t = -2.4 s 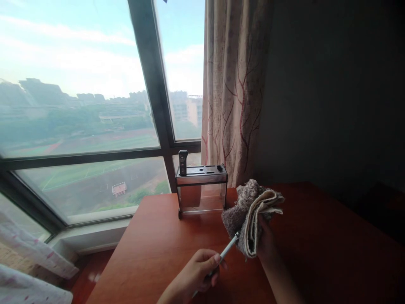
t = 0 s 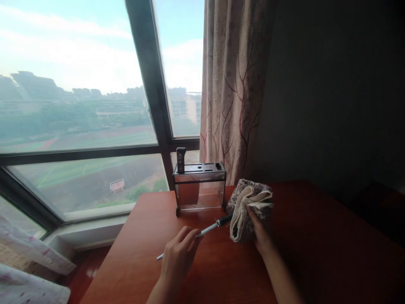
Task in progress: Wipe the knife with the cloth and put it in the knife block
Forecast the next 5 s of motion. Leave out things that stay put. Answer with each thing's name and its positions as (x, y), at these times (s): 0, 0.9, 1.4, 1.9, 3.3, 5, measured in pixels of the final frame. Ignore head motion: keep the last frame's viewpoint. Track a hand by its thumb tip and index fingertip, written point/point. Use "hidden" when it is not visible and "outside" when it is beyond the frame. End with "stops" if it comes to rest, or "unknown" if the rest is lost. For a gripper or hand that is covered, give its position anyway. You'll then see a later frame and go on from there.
black-handled honing steel: (210, 228) (211, 232) (216, 238) (221, 242) (223, 245) (216, 235)
folded grey-brown cloth: (249, 209) (251, 209) (252, 212) (235, 221) (239, 220) (243, 214)
left hand: (199, 237)/(200, 231) (203, 241)/(203, 236) (208, 242)/(208, 258) (216, 246)/(213, 265) (220, 248)/(218, 267) (208, 243)/(208, 247)
right hand: (247, 207)/(252, 200) (247, 208)/(253, 200) (252, 211)/(253, 204) (242, 225)/(235, 220) (241, 222)/(238, 220) (241, 210)/(244, 203)

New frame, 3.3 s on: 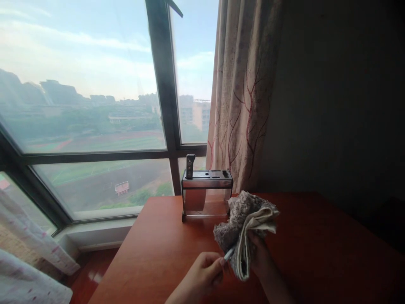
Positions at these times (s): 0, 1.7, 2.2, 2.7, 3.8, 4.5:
black-handled honing steel: (229, 254) (221, 243) (232, 257) (230, 258) (217, 240) (222, 249)
left hand: (226, 257)/(224, 277) (213, 252)/(214, 256) (226, 261)/(228, 286) (225, 257)/(230, 283) (216, 244)/(218, 260) (227, 257)/(224, 261)
right hand: (247, 231)/(244, 229) (247, 219)/(251, 213) unknown

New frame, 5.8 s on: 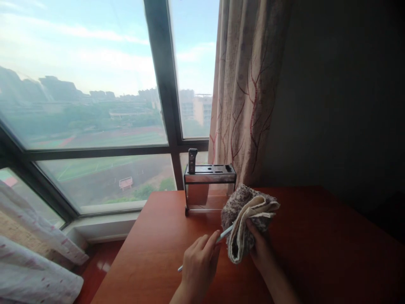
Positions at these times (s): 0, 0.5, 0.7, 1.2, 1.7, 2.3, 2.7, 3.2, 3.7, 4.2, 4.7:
black-handled honing steel: (225, 233) (232, 245) (231, 244) (228, 243) (222, 236) (233, 246) (231, 243) (224, 235) (224, 236) (233, 243) (227, 237)
folded grey-brown cloth: (247, 220) (249, 224) (250, 223) (249, 221) (247, 219) (250, 221) (252, 222) (245, 224) (247, 222) (264, 217) (247, 223)
left hand: (216, 245)/(219, 232) (225, 249)/(231, 269) (227, 250)/(228, 264) (223, 244)/(220, 258) (219, 243)/(217, 248) (225, 251)/(230, 269) (225, 249)/(229, 262) (222, 243)/(223, 246) (222, 242)/(223, 247) (226, 251)/(227, 263) (222, 242)/(226, 257)
right hand: (246, 219)/(249, 210) (250, 224)/(249, 220) (250, 222)/(250, 216) (249, 221)/(251, 211) (243, 215)/(248, 208) unknown

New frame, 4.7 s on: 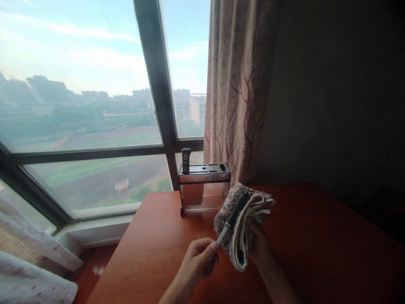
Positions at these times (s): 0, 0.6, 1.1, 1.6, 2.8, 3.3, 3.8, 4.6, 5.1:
black-handled honing steel: (222, 236) (215, 201) (237, 205) hidden (213, 205) (221, 207) (214, 217) (223, 203) (211, 199)
folded grey-brown cloth: (242, 221) (216, 238) (227, 235) hidden (217, 252) (223, 253) (224, 251) (226, 248) (218, 249)
left hand: (217, 241)/(222, 255) (211, 242)/(212, 226) (223, 254)/(232, 249) (207, 202)/(211, 196) (212, 183)/(210, 181) (225, 204)/(228, 200) (213, 194)/(213, 189) (235, 203)/(229, 199) (218, 177)/(212, 176)
right hand: (246, 218)/(241, 216) (221, 240)/(215, 228) (230, 225)/(229, 222) unknown

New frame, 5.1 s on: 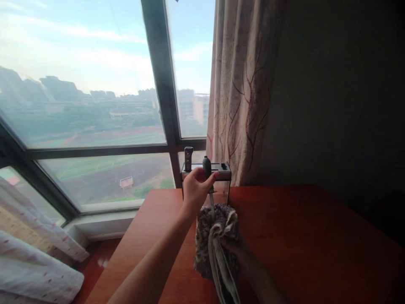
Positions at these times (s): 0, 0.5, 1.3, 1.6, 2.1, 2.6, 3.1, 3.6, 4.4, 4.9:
black-handled honing steel: (211, 197) (227, 201) (225, 195) (218, 176) (209, 148) (197, 121) (199, 135) (209, 150) (207, 156) (206, 169)
folded grey-brown cloth: (216, 245) (227, 248) (225, 238) (225, 238) (217, 245) (218, 246) stops
left hand: (219, 176)/(212, 175) (241, 206)/(234, 202) (230, 177)/(227, 171) (219, 154)/(217, 150) (214, 125)/(207, 118) (198, 98)/(193, 90) (200, 115)/(196, 107) (212, 133)/(211, 113) (211, 143)/(209, 128) (209, 155)/(209, 145)
right hand: (222, 239)/(217, 228) (230, 229)/(227, 216) (227, 230)/(228, 216) (227, 228)/(226, 219) (219, 233)/(218, 223) (220, 225)/(214, 225) stops

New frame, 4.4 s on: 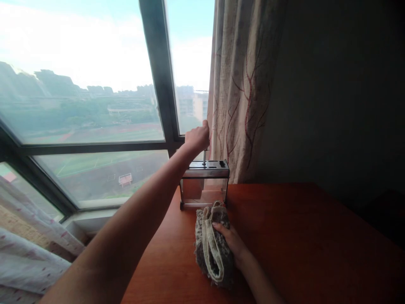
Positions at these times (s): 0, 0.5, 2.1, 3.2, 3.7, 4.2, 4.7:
black-handled honing steel: (205, 154) (205, 167) stops
folded grey-brown cloth: (213, 244) (213, 244) (216, 239) (226, 240) (233, 241) (252, 240) (256, 241)
left hand: (209, 140)/(207, 125) (207, 152)/(208, 143) (201, 218)/(204, 212) (215, 238)/(215, 217) (225, 248)/(224, 226) (250, 249)/(244, 225) (201, 209)/(197, 196)
right hand: (214, 222)/(210, 222) (215, 223)/(210, 222) (237, 209)/(217, 215) (237, 221)/(232, 208) (235, 237)/(231, 221) (256, 235)/(251, 221) (253, 208)/(252, 197)

